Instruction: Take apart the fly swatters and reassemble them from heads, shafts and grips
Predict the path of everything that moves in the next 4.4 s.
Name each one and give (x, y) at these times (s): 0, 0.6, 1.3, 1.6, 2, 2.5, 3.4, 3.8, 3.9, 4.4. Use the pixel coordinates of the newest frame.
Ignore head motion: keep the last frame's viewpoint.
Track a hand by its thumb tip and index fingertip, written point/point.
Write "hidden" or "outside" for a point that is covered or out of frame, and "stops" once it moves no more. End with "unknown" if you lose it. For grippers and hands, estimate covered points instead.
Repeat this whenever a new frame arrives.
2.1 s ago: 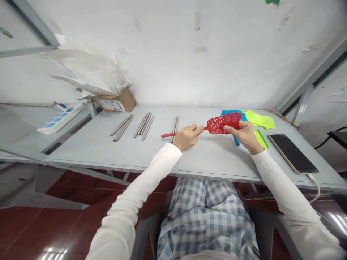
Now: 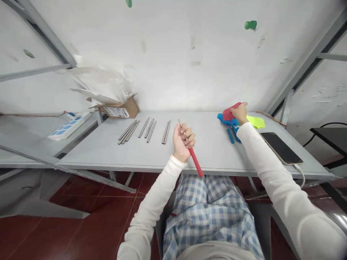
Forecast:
red fly swatter head: (219, 114) (228, 118) (215, 118) (208, 119) stops
red grip: (196, 162) (197, 157) (186, 163) (182, 158) (194, 141) (213, 155) (216, 138) (218, 131) (218, 131) (224, 135)
telescopic metal shaft: (184, 133) (183, 134) (173, 141) (170, 137) (182, 127) (173, 118) (197, 121) (194, 126) stops
left hand: (182, 120)/(183, 134) (184, 120)/(179, 133) (173, 128)/(169, 140) (170, 123)/(166, 135) (181, 116)/(176, 123) (169, 105)/(170, 108) (207, 121)/(197, 129) (201, 129)/(194, 139) (200, 129)/(194, 141) (195, 131)/(192, 131)

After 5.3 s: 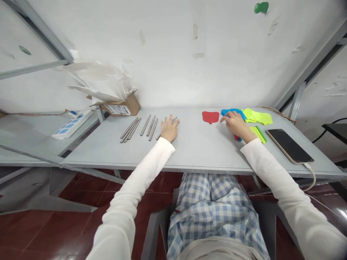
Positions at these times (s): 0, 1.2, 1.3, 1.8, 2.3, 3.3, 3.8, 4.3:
telescopic metal shaft: hidden hidden hidden hidden hidden hidden (141, 129) (167, 117)
bunch of metal shafts: (164, 129) (142, 129) stops
left hand: (174, 128)/(177, 120) (163, 122)/(165, 120) (183, 123)/(184, 120) (189, 123)/(189, 120) (189, 123)/(189, 120) (165, 120)/(164, 115) (149, 121)/(150, 118) (166, 118)/(166, 116)
right hand: (229, 122)/(221, 122) (208, 136)/(202, 137) (208, 135)/(202, 137) (209, 132)/(204, 134) (211, 130)/(213, 123) (210, 127)/(210, 120) (212, 127)/(209, 127) (212, 128)/(209, 127)

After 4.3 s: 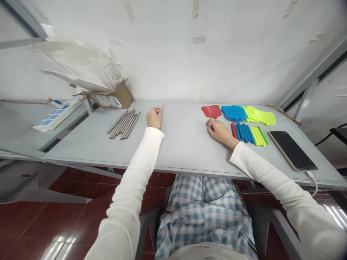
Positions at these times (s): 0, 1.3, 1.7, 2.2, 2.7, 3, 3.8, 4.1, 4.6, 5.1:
red fly swatter head: (211, 111) (211, 111) (211, 111) (211, 111) (211, 111) (211, 111) (211, 111) (209, 110) (206, 129) (210, 126)
red grip: (234, 131) hidden (210, 129) (208, 125) (210, 122) (211, 122) (199, 125) (180, 126) (166, 125) (168, 118)
telescopic metal shaft: (162, 113) (188, 121) (183, 118) (184, 119) (186, 118) (187, 118) (184, 116) (174, 102) (187, 124) (190, 125)
left hand: (160, 114)/(161, 111) (187, 120)/(188, 119) (177, 113)/(178, 116) (177, 113)/(178, 115) (179, 114)/(180, 116) (182, 115)/(184, 117) (195, 120)/(199, 123) (183, 108)/(184, 112) (191, 124)/(188, 127) (189, 125)/(189, 125)
right hand: (210, 127)/(206, 125) (229, 125)/(225, 124) (207, 131)/(206, 126) (208, 125)/(205, 125) (209, 123)/(207, 123) (209, 123)/(207, 123) (201, 127)/(200, 127) (208, 121)/(209, 115) (206, 129)/(208, 118) (207, 124)/(214, 120)

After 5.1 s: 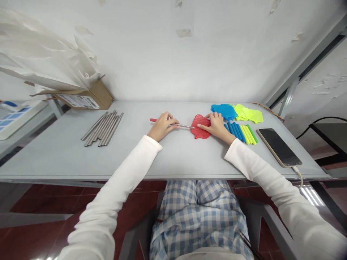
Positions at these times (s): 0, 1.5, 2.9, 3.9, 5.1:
red fly swatter head: (201, 126) (209, 118) (211, 120) (209, 99) (264, 89)
red grip: (155, 120) (151, 127) (154, 131) (157, 133) (132, 125)
telescopic metal shaft: (180, 126) (181, 123) (183, 126) (181, 118) (196, 108)
left hand: (180, 126)/(179, 126) (178, 124)/(177, 126) (182, 126)/(179, 129) (182, 119)/(182, 120) (157, 117)/(158, 119)
right hand: (198, 124)/(205, 119) (208, 114)/(208, 114) (214, 113)/(210, 115) (196, 106)/(194, 106) (254, 89)/(247, 92)

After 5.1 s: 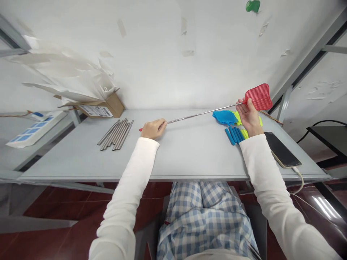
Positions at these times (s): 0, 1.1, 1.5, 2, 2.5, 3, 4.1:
red fly swatter head: (259, 97) (211, 111) (213, 108) (213, 109) (214, 108) (255, 100) (284, 94)
red grip: (142, 130) (160, 134) (167, 141) (166, 141) (167, 140) (146, 135) (124, 148)
telescopic metal shaft: (198, 114) (185, 124) (189, 126) (190, 125) (192, 124) (201, 117) (205, 120)
left hand: (164, 123)/(164, 125) (179, 120)/(178, 127) (192, 128)/(191, 125) (192, 128)/(190, 126) (192, 127)/(191, 127) (175, 130)/(174, 129) (152, 140)/(152, 141)
right hand: (250, 97)/(244, 99) (201, 115)/(197, 116) (199, 115)/(192, 118) (201, 114)/(193, 119) (203, 112)/(199, 113) (241, 98)/(236, 103) (281, 95)/(283, 94)

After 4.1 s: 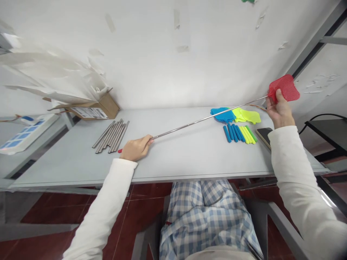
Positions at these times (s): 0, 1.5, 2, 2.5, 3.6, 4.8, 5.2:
red fly swatter head: (284, 89) (100, 112) (98, 120) (95, 127) stops
red grip: (121, 151) hidden hidden (58, 166) stops
telescopic metal shaft: (203, 119) (85, 138) hidden hidden (79, 145) stops
blue grip: (227, 134) (227, 134) (227, 134) (227, 134) hidden (203, 124) (203, 123)
left hand: (150, 142)/(150, 142) (91, 142)/(89, 142) unknown
right hand: (280, 90)/(282, 89) (203, 134)/(200, 135) (203, 135)/(200, 138) (213, 132)/(209, 133) (203, 128)/(200, 125) stops

